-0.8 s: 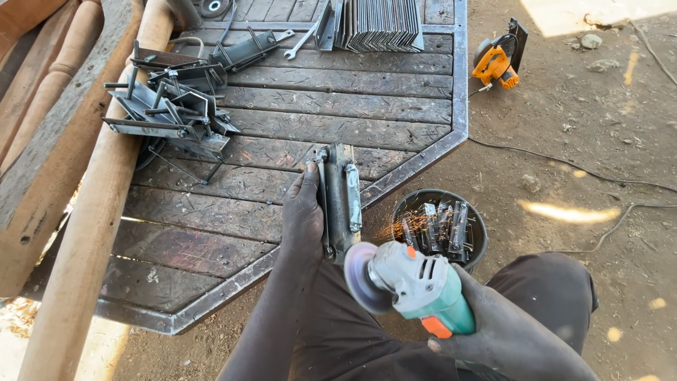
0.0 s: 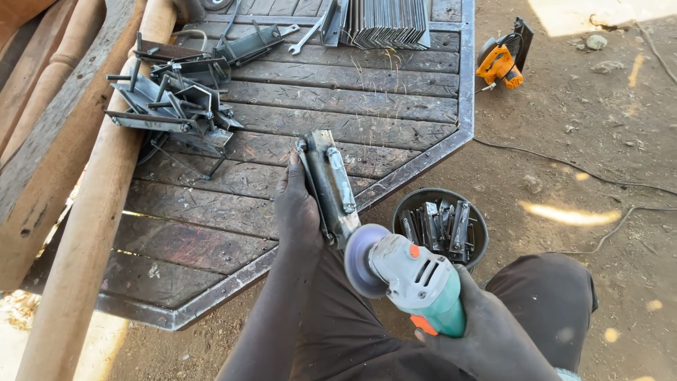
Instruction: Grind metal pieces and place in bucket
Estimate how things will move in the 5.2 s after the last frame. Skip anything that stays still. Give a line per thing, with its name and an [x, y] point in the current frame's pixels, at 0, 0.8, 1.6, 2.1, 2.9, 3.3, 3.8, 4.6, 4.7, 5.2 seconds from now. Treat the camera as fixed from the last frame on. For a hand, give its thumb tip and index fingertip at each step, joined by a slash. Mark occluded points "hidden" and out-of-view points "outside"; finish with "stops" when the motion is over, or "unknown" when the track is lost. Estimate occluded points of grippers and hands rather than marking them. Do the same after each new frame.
teal and grey angle grinder: [410, 277] [471, 217] [445, 220] [448, 217] [464, 213] [472, 206] [464, 213] [432, 250] [429, 255] [451, 247]
welded steel angle bracket with bolts: [329, 187] [366, 241] [369, 268] [366, 251] [363, 244] [362, 240] [372, 247] [358, 213] [339, 194] [286, 164]
left hand: [292, 160]/[309, 160] [349, 186]/[367, 208] [379, 214]/[386, 223] [362, 191]/[381, 215] [359, 191]/[372, 213] [351, 185]/[363, 209] [362, 192]/[374, 219] [329, 167]/[355, 186] [309, 160]/[334, 166] [258, 188]/[263, 210]
right hand: [415, 331]/[425, 260] [452, 269]/[493, 225] [450, 266]/[486, 231] [450, 265]/[489, 233] [458, 264]/[489, 227] [458, 259]/[493, 225] [456, 264]/[498, 229] [435, 299]/[456, 257] [433, 304]/[452, 258] [443, 299]/[466, 247]

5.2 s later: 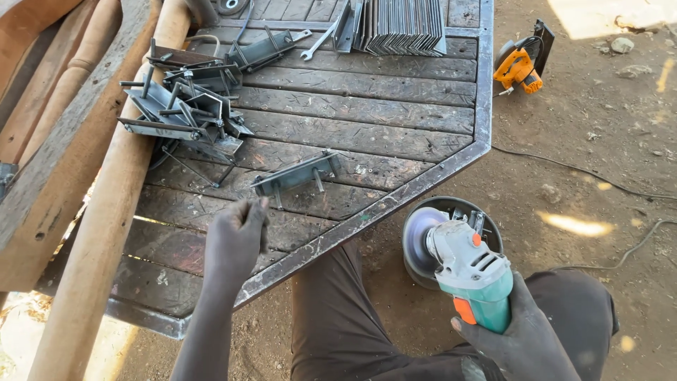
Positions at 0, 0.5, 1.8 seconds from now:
welded steel angle bracket with bolts: [297, 176] [320, 193] [330, 231]
left hand: [268, 200]/[273, 221] [335, 208]/[302, 172] [310, 202]/[313, 234]
right hand: [455, 322]/[482, 267] [457, 323]/[482, 272] [441, 308]/[473, 276]

